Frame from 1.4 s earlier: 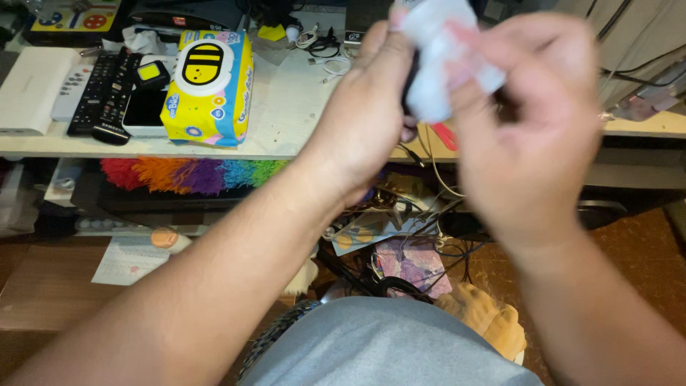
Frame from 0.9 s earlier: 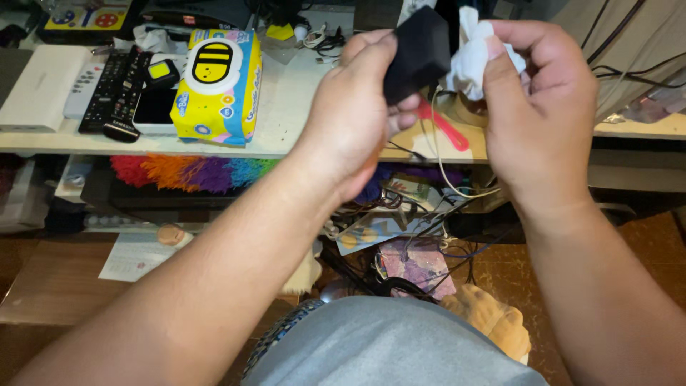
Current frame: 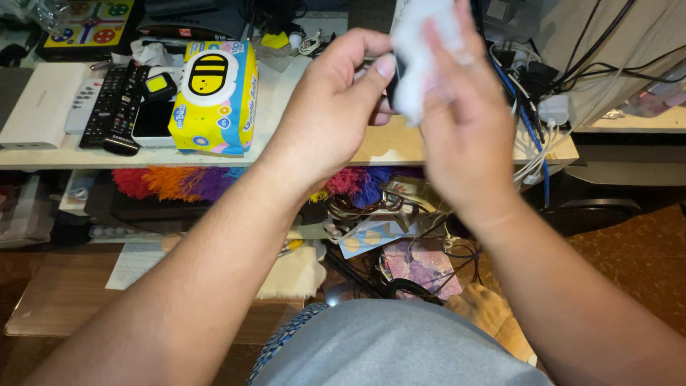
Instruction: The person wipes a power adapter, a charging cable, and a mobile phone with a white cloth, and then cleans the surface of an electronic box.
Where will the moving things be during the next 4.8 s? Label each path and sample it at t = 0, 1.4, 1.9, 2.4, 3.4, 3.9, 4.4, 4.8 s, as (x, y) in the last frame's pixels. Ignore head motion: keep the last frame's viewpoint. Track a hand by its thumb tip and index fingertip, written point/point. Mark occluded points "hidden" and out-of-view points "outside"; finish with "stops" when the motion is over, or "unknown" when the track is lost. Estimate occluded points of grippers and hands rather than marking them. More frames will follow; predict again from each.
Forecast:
black power adapter with cord: (397, 80) (391, 100) (399, 116) (405, 98) (437, 56) (457, 48) (436, 56) (439, 58)
white wiping cloth: (426, 54) (417, 87) (423, 102) (434, 96) (515, 40) (587, 24) (452, 54) (449, 61)
left hand: (386, 68)/(404, 54) (394, 94)/(406, 90) (392, 101)/(402, 102) (385, 84)/(401, 88) (393, 48)/(407, 60) (413, 43)/(425, 50) (422, 60)/(432, 28) (418, 58)/(440, 30)
right hand: (429, 86)/(425, 24) (410, 118)/(419, 72) (425, 113)/(418, 80) (435, 110)/(436, 72) (512, 34)/(550, 12) (576, 24)/(591, 4) (448, 122)/(454, 92) (460, 108)/(457, 89)

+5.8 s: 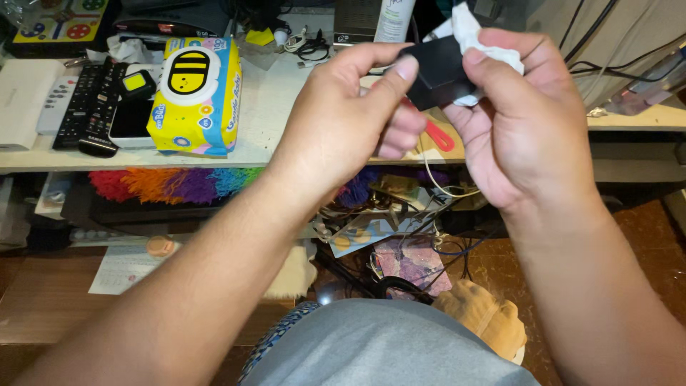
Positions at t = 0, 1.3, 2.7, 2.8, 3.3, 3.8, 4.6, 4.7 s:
black power adapter with cord: (437, 73) (423, 48) (399, 78) (394, 95) (401, 95) (393, 76) (380, 97) (378, 106)
white wiping cloth: (480, 51) (455, 53) (447, 50) (421, 51) (435, 55) (436, 58) (416, 89) (414, 96)
left hand: (404, 65)/(412, 49) (390, 60)/(409, 27) (373, 29)/(415, 30) (371, 34)/(414, 33) (374, 38)/(412, 48) (355, 37)/(399, 72) (360, 63)/(393, 89) (361, 67)/(389, 98)
right hand: (480, 55)/(490, 38) (460, 38)/(477, 15) (470, 46)/(465, 16) (433, 51)/(431, 23) (434, 54)/(435, 37) (431, 64)/(436, 56) (407, 85)/(426, 77) (403, 100)/(422, 89)

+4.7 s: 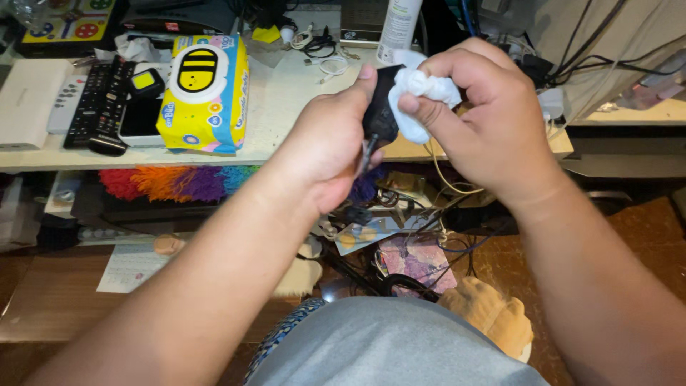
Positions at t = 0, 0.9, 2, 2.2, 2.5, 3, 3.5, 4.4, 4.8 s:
black power adapter with cord: (384, 105) (386, 75) (404, 66) (400, 65) (397, 70) (389, 70) (397, 76) (302, 20) (372, 106)
white wiping cloth: (420, 94) (425, 59) (441, 33) (447, 32) (441, 50) (432, 69) (445, 86) (395, 100) (456, 36)
left hand: (367, 66)/(395, 97) (365, 41)/(401, 61) (407, 45)/(387, 46) (400, 46)/(386, 48) (400, 52)/(385, 49) (399, 58)/(383, 38) (393, 82)/(375, 47) outside (374, 92)/(346, 74)
right hand: (409, 98)/(429, 87) (431, 69)/(439, 50) (438, 35)/(444, 9) (466, 36)/(466, 10) (443, 49)/(451, 40) (423, 73)/(431, 60) (442, 88)/(450, 81) (401, 93)/(379, 97) (465, 36)/(428, 36)

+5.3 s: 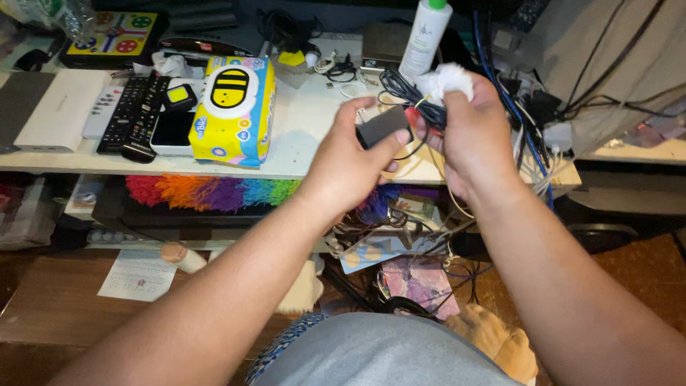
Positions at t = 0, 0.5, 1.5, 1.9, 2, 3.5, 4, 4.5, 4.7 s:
black power adapter with cord: (384, 128) (317, 87) (360, 32) (343, 40) (337, 37) stops
white wiping cloth: (446, 83) (356, 81) (386, 39) (372, 50) (368, 51) (382, 107) (385, 124) stops
left hand: (405, 144)/(372, 99) (336, 103)/(317, 84) (362, 42)/(363, 19) (328, 43)/(337, 22) (318, 51)/(323, 34) (374, 128)/(369, 118) (373, 127)/(364, 128) (368, 133)/(368, 125) (372, 133)/(369, 126)
right hand: (448, 91)/(439, 76) (341, 89)/(339, 72) (365, 47)/(382, 27) (364, 40)/(371, 42) (363, 39)/(365, 45) (394, 105)/(387, 93) (395, 115)/(392, 112) (376, 136)/(377, 113) (379, 132)/(383, 118)

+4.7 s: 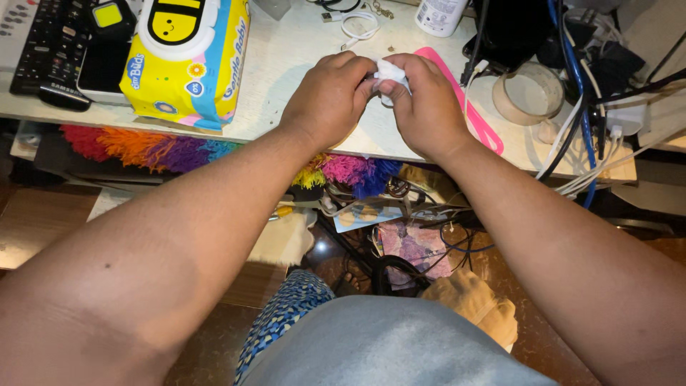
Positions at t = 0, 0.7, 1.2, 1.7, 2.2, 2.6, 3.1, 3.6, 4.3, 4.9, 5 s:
white wiping cloth: (390, 76) (406, 63) outside outside outside outside outside (378, 67) (367, 72) (363, 51) (375, 39)
small white bulb: hidden hidden hidden hidden hidden hidden hidden hidden hidden (348, 48) (347, 24)
left hand: (376, 85)/(372, 73) (390, 64)/(386, 47) outside outside outside outside outside (356, 66)/(351, 53) (346, 76)/(343, 69) (343, 60)/(338, 52) (344, 40)/(337, 33)
right hand: (386, 83)/(393, 62) (415, 53)/(414, 70) outside outside outside outside outside (380, 72)/(376, 43) (351, 69)/(351, 55) (375, 5)/(379, 44) outside/(386, 15)

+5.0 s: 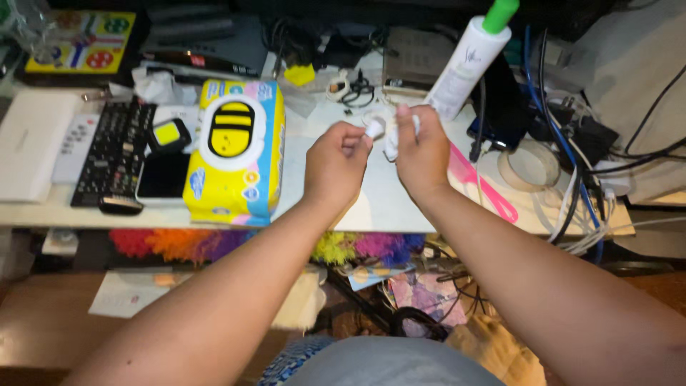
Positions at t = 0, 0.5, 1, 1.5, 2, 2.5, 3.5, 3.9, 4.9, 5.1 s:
white wiping cloth: (397, 137) (399, 101) (419, 94) (513, 107) (632, 171) outside outside outside outside outside
white bottle with green cap: (471, 62) (471, 62) (471, 62) (498, 64) (685, 114) outside outside stops
small white bulb: (374, 129) (357, 75) (339, 64) (374, 81) stops
left hand: (373, 141)/(365, 135) (359, 84)/(347, 83) (373, 80)/(369, 69) (487, 78)/(471, 37) (650, 129)/(644, 87) outside outside (589, 132)/(575, 128) (555, 98)/(545, 106) (537, 96)/(528, 101)
right hand: (401, 107)/(404, 119) (402, 116)/(406, 87) (420, 105)/(426, 90) (509, 118)/(524, 96) (611, 163)/(629, 149) outside outside outside (678, 183)/(675, 184) (678, 183)/(673, 182)

